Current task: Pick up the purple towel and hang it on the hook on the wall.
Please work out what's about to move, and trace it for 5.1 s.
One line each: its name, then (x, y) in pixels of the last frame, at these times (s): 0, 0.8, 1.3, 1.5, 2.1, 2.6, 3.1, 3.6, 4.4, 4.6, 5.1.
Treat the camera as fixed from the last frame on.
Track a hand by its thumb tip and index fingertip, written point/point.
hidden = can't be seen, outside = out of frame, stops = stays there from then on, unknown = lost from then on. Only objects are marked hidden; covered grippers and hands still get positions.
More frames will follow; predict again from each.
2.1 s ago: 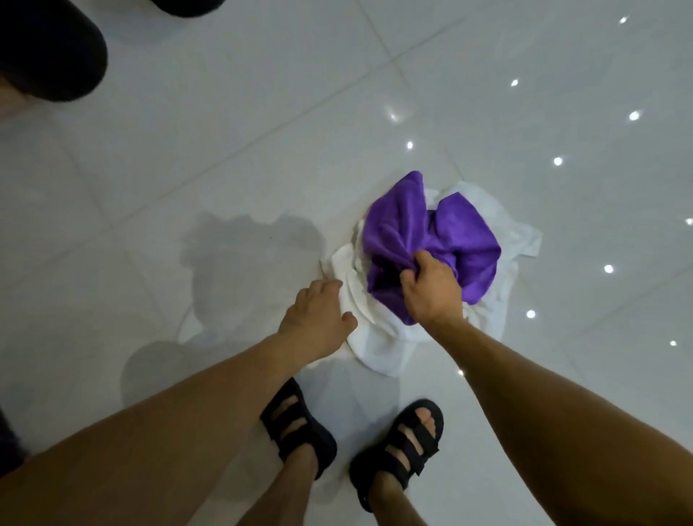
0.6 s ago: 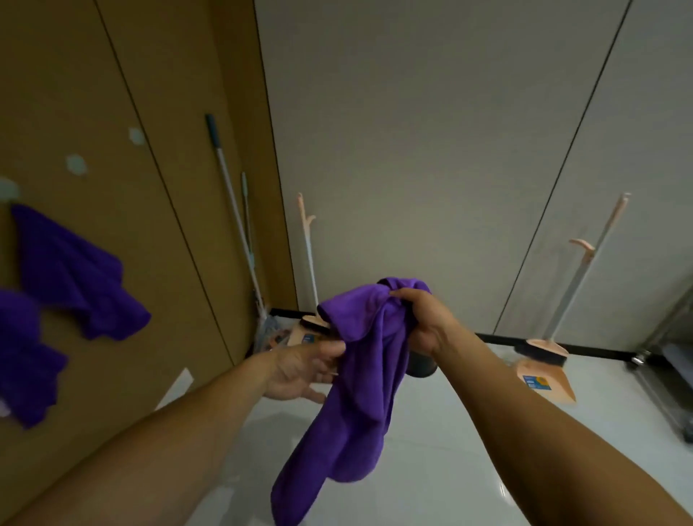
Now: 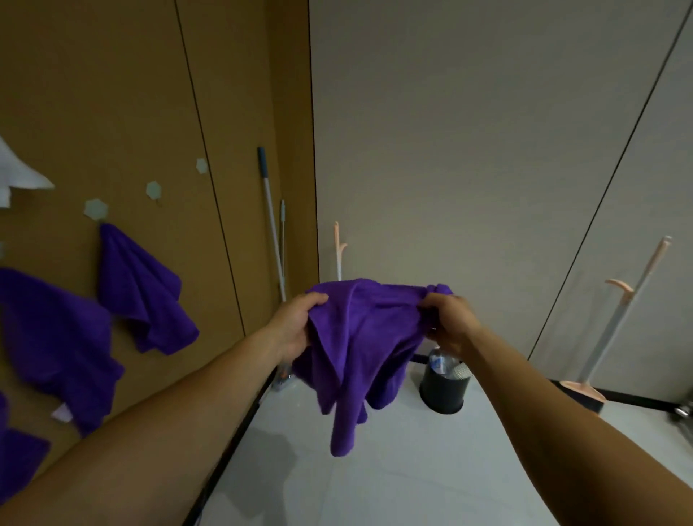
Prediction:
purple towel: (363, 342) (319, 365) (302, 375) (293, 382) (298, 360) (306, 365) (322, 304) (294, 292) (228, 245) (212, 240) (188, 232)
left hand: (333, 299)/(336, 298) (255, 262)/(264, 270) (217, 272)/(226, 283) (215, 289)/(225, 292) (212, 288)/(215, 288) (221, 300)/(238, 292) (253, 257)/(247, 263) (220, 235)/(240, 226) (193, 211)/(192, 218) (164, 204)/(162, 213) (139, 208)/(139, 223)
right hand: (420, 310)/(424, 304) (412, 326)/(414, 333) (392, 331)/(398, 308) (399, 344)/(406, 335) (402, 314)/(405, 302) (401, 306)/(399, 296) (388, 258)/(390, 254) (312, 238)/(316, 232) (227, 204)/(231, 209) (200, 198)/(204, 203) (166, 196)/(169, 203)

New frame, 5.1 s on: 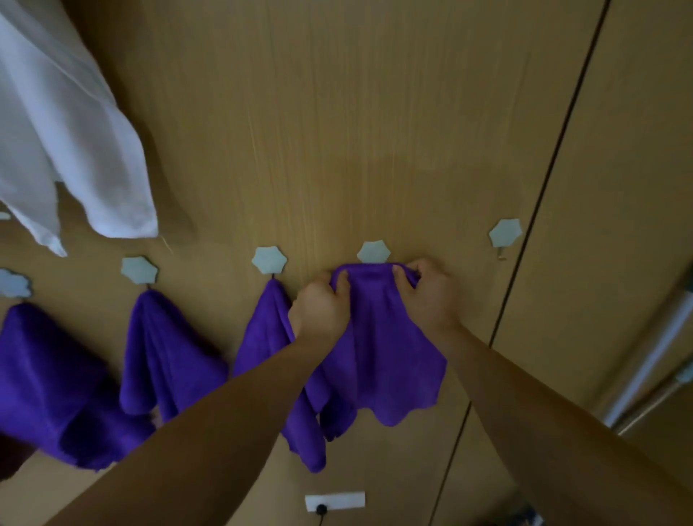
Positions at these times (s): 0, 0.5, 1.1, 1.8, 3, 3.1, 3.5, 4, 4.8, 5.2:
purple towel: (381, 342) (386, 370) (379, 379) (380, 372) (217, 401) (181, 402) hidden hidden hidden hidden
left hand: (340, 270)/(335, 289) (362, 313)/(345, 319) (379, 325)/(368, 283) (348, 362)/(360, 341) (364, 374)/(352, 349) (359, 385)/(352, 354) (379, 510)/(389, 423) unknown
right hand: (398, 265)/(403, 274) (394, 297)/(404, 291) (382, 315)/(378, 288) (423, 393)/(415, 387) (397, 367)/(428, 344) (396, 390)/(432, 370) outside unknown

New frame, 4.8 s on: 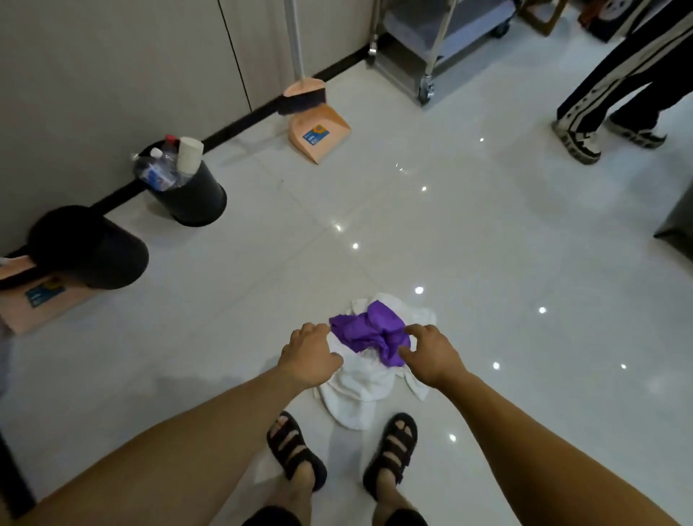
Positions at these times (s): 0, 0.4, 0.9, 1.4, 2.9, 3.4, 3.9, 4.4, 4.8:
purple towel: (372, 331) (372, 331) (359, 330) (356, 286) hidden hidden (93, 337) outside outside
left hand: (337, 355)/(325, 328) (351, 352)/(339, 337) (347, 350)/(338, 340) (340, 288)/(342, 281) unknown
right hand: (400, 349)/(403, 334) (379, 337)/(382, 327) (369, 329)/(371, 330) (374, 267)/(373, 272) unknown

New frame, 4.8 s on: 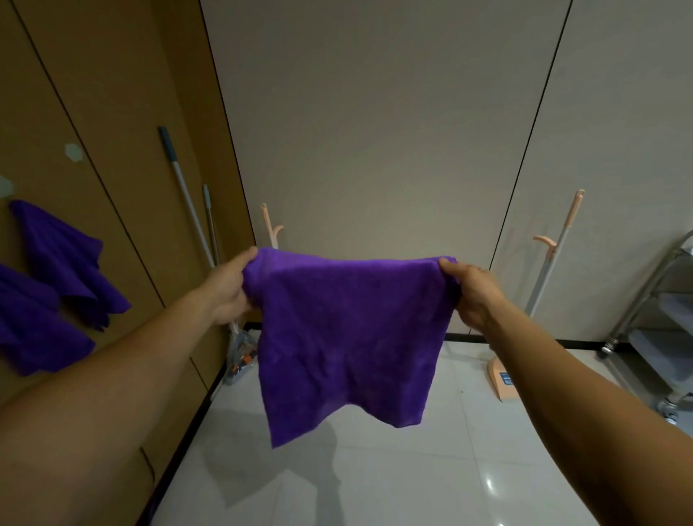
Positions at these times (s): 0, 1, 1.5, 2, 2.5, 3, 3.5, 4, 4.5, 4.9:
purple towel: (349, 336) (343, 345) (341, 347) (293, 326) (218, 283) (209, 257) (188, 215) (128, 194) (119, 185) (128, 190)
left hand: (262, 255)/(274, 260) (267, 280)/(267, 282) (252, 300)/(258, 281) (221, 297)/(218, 300) (160, 253)/(155, 243) (198, 216)/(189, 221) (153, 187)/(155, 199) (83, 159)/(82, 173) (69, 167)/(60, 181) (86, 185)/(95, 197)
right hand: (435, 266)/(433, 268) (438, 286)/(445, 276) (415, 280)/(413, 288) (344, 276)/(355, 277) (281, 238)/(283, 231) (220, 220)/(227, 223) (180, 187)/(189, 192) (114, 157)/(120, 163) (88, 159)/(93, 165) (91, 175)/(102, 180)

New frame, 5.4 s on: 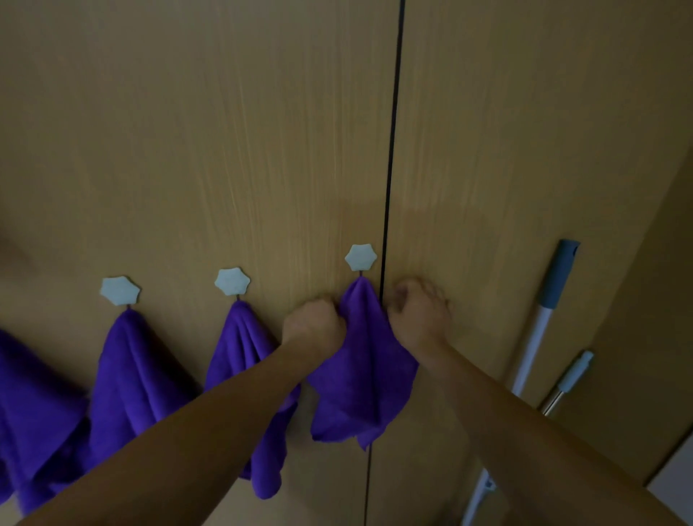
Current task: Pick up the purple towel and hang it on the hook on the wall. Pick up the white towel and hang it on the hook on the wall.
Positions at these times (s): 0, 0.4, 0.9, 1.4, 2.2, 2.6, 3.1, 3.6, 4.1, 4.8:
purple towel: (364, 369) (362, 377) (360, 391) (357, 395) outside stops
left hand: (335, 311)/(330, 311) (368, 323)/(360, 278) (340, 356)/(346, 341) (328, 456)/(305, 405) unknown
right hand: (395, 298)/(398, 290) (374, 319)/(368, 282) (379, 359)/(377, 339) (354, 449)/(372, 421) outside unknown

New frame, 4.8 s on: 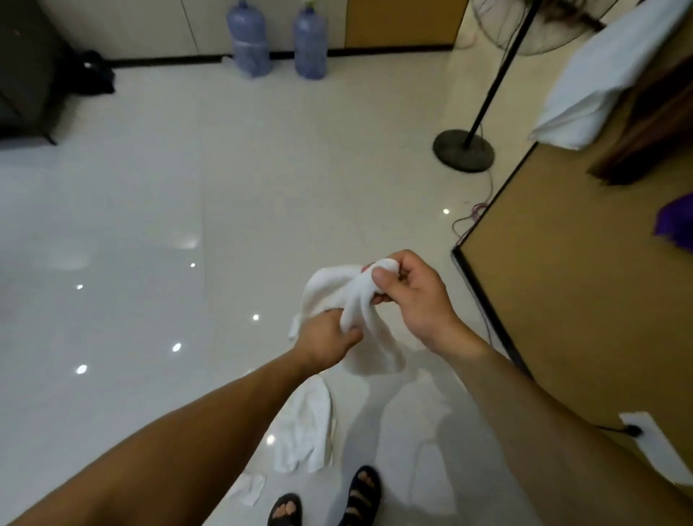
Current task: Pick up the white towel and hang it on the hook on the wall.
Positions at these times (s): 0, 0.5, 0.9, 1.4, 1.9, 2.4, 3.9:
white towel: (352, 309) (448, 278) (529, 365) (661, 415) outside outside outside
left hand: (362, 327)/(367, 324) (508, 261)/(514, 252) outside outside outside outside outside
right hand: (372, 272)/(378, 275) (583, 143)/(598, 117) outside/(558, 399) outside unknown

